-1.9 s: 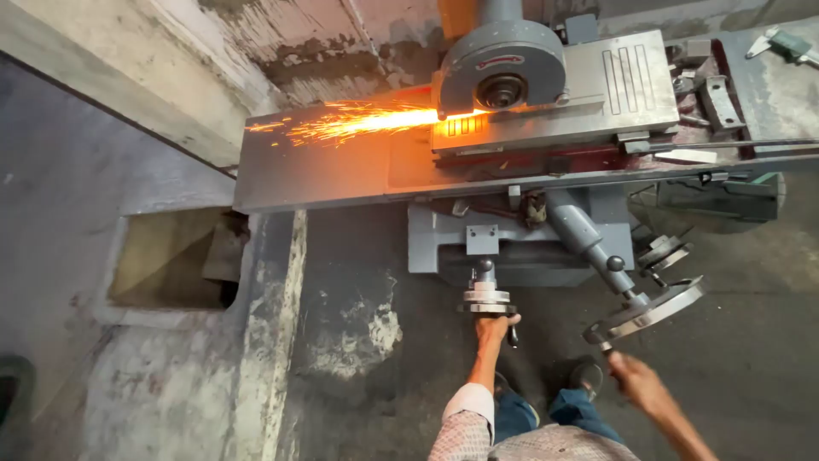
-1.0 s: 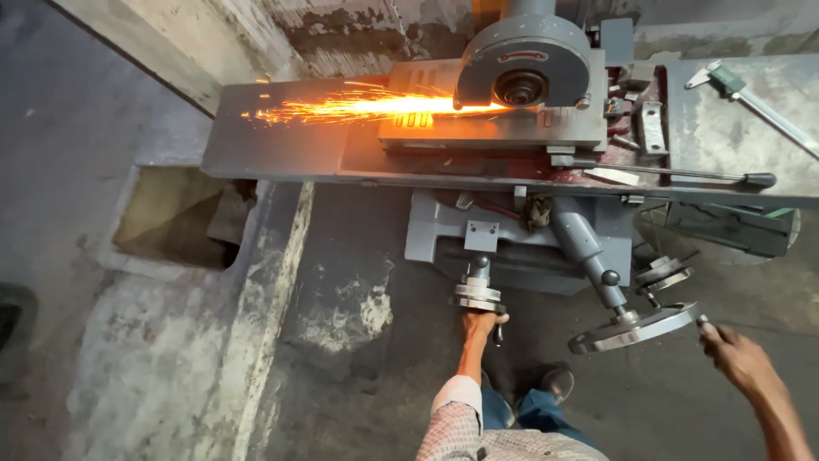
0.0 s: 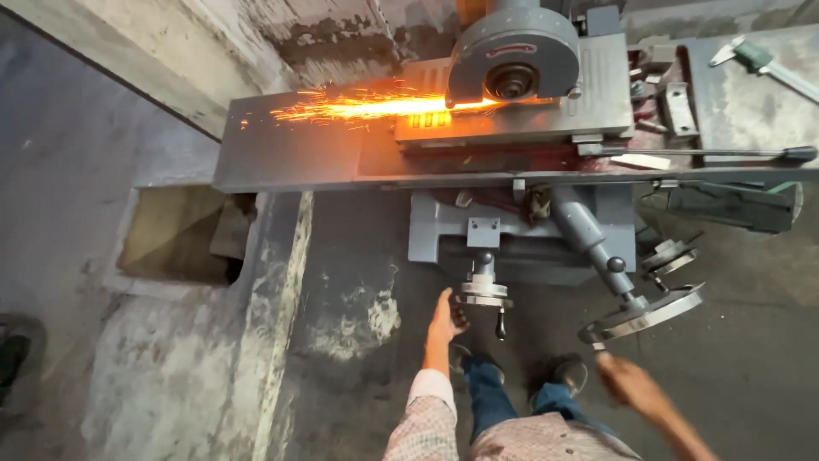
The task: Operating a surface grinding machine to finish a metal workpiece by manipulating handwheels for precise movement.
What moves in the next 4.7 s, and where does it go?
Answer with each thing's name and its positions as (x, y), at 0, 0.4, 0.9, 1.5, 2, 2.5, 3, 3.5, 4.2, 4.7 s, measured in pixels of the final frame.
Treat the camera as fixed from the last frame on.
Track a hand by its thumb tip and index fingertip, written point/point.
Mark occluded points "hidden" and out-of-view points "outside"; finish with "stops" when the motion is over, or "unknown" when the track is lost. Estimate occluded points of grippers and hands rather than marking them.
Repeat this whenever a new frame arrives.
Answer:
large silver handwheel: (642, 314) (644, 316) (637, 319) (636, 320) (641, 320) (637, 322) (645, 329) (640, 325) (641, 334) (642, 333)
left hand: (450, 289)/(459, 302) (456, 292)/(459, 303) (451, 290)/(456, 291) (449, 294)/(459, 308) (453, 293)/(473, 303) (451, 291)/(459, 306) (471, 310)/(474, 300) (471, 307)/(471, 301) (455, 326)/(435, 320) (485, 308)/(462, 296)
right hand: (607, 360)/(612, 380) (622, 350)/(629, 357) (705, 325)/(700, 344) (695, 334)/(684, 352) (704, 327)/(704, 345) (667, 348)/(661, 367) (646, 367)/(652, 393) (617, 364)/(615, 388) (616, 361)/(622, 362) (618, 360)/(616, 367)

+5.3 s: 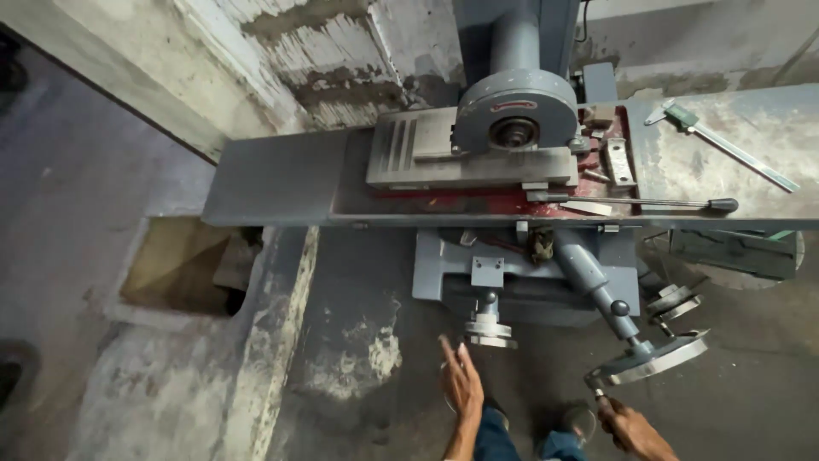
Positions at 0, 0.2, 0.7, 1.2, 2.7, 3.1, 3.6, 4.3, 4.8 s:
large silver handwheel: (648, 360) (634, 362) (632, 359) (637, 360) (632, 355) (635, 360) (640, 361) (633, 353) (632, 354)
small silver handwheel with black crank: (489, 334) (489, 334) (478, 335) (477, 333) (476, 330) (477, 334) (475, 332) stops
left hand: (464, 349)/(442, 337) (462, 398)/(443, 391) (448, 325)/(465, 339) (467, 337)/(472, 345) (476, 329)/(492, 341) (495, 333)/(496, 338) (491, 333)/(492, 336) (507, 329)/(494, 326) (506, 333)/(491, 329)
right hand: (604, 395)/(609, 419) (695, 368)/(693, 382) (669, 388)/(658, 396) (642, 392)/(637, 418) (650, 382)/(647, 402) (667, 384)/(660, 403) (630, 395)/(630, 411) (708, 347)/(702, 372) (616, 385)/(618, 386)

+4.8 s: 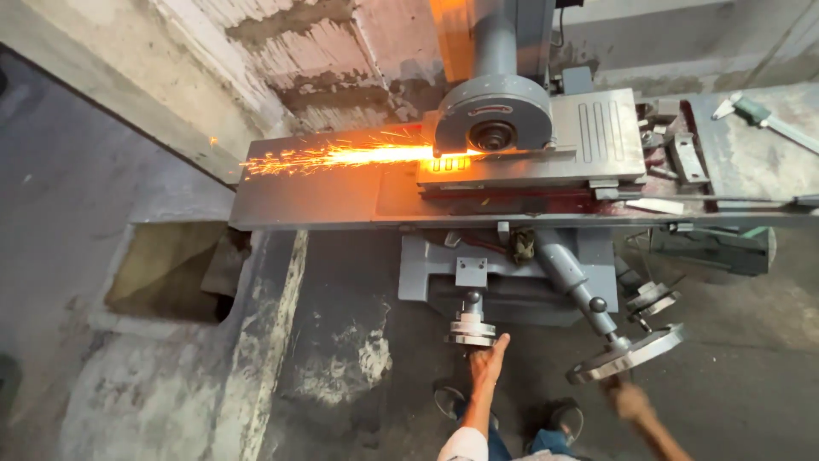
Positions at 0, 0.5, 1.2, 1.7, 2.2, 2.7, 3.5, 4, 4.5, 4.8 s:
large silver handwheel: (626, 355) (632, 360) (632, 358) (637, 368) (636, 365) (632, 357) (634, 364) (640, 358) stops
left hand: (506, 337)/(490, 333) (502, 354)/(498, 348) (506, 352)/(497, 344) (508, 357)/(491, 351) (510, 354)/(497, 354) (494, 366)/(480, 367) (450, 332)/(456, 343) (450, 330)/(457, 335) (453, 324)/(452, 330) (451, 328)/(461, 342)
right hand: (612, 386)/(613, 386) (603, 390)/(605, 402) (618, 399)/(616, 422) (593, 409)/(595, 422) (591, 402)/(592, 420) (676, 377)/(672, 402) (612, 397)/(613, 404) (595, 397)/(599, 417) (670, 359)/(679, 364) (657, 389)/(651, 407)

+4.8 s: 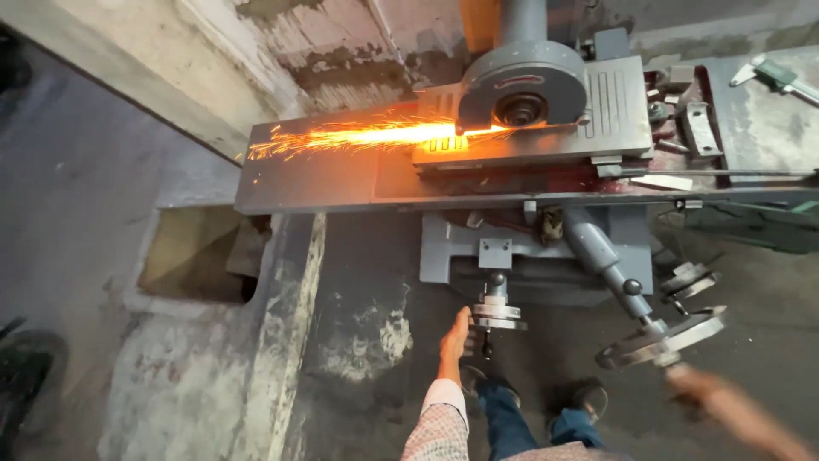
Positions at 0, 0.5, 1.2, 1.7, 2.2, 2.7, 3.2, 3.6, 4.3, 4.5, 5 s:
left hand: (466, 307)/(476, 320) (465, 305)/(476, 320) (465, 303)/(469, 309) (487, 314)/(478, 308) (510, 316)/(465, 303) (464, 310)/(471, 324) (470, 310)/(497, 330) (478, 316)/(486, 329) (497, 318)/(494, 330) stops
right hand: (678, 370)/(671, 387) (647, 383)/(641, 405) (645, 358)/(652, 364) (622, 376)/(619, 373) (613, 375)/(611, 398) (693, 336)/(705, 335) (724, 333)/(726, 346) (713, 346)/(699, 371) (676, 346)/(686, 346) (702, 350)/(701, 368) (717, 333)/(721, 356)

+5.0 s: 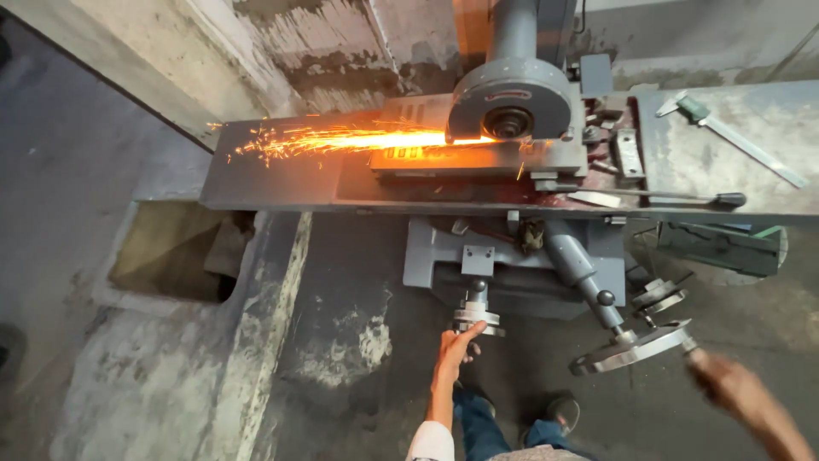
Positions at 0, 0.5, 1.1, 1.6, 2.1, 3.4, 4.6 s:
large silver handwheel: (631, 348) (636, 349) (651, 370) (632, 353) (636, 356) (640, 352) (637, 361)
left hand: (482, 326)/(480, 334) (504, 325)/(494, 332) (489, 326)/(503, 340) (478, 325)/(491, 333) (504, 330)/(496, 320) (520, 327)/(495, 323) (454, 318)/(454, 331)
right hand: (694, 353)/(697, 376) (670, 369)/(665, 387) (710, 372)/(708, 400) (646, 382)/(640, 407) (607, 395)/(607, 414) (590, 384)/(595, 406) (596, 399)/(594, 409)

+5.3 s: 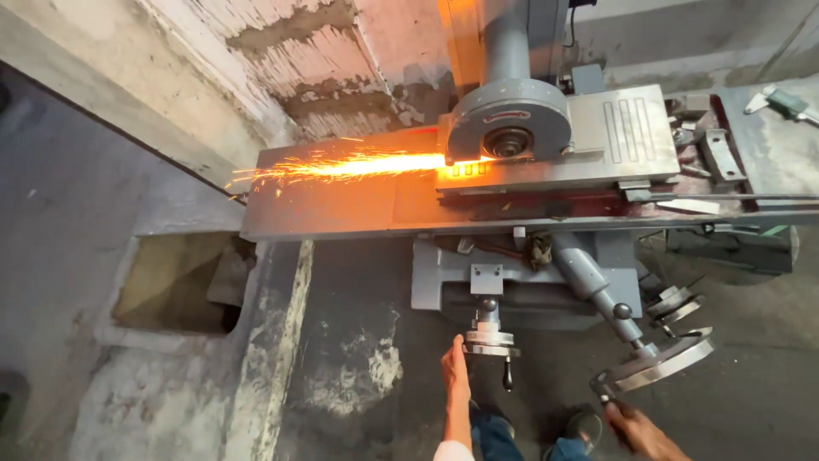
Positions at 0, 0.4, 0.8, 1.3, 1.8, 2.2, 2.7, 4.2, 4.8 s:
left hand: (457, 334)/(469, 346) (460, 333)/(465, 349) (463, 336)/(465, 350) (460, 338)/(453, 329) (460, 329)/(467, 344) (457, 330)/(470, 340) (453, 331)/(456, 330) (486, 337)/(475, 330) outside/(592, 460)
right hand: (606, 406)/(609, 420) (705, 364)/(708, 383) (717, 364)/(725, 365) (616, 401)/(622, 421) (617, 391)/(630, 402) (691, 353)/(700, 365) (723, 339)/(712, 374) (627, 394)/(630, 416) (687, 365)/(696, 363)

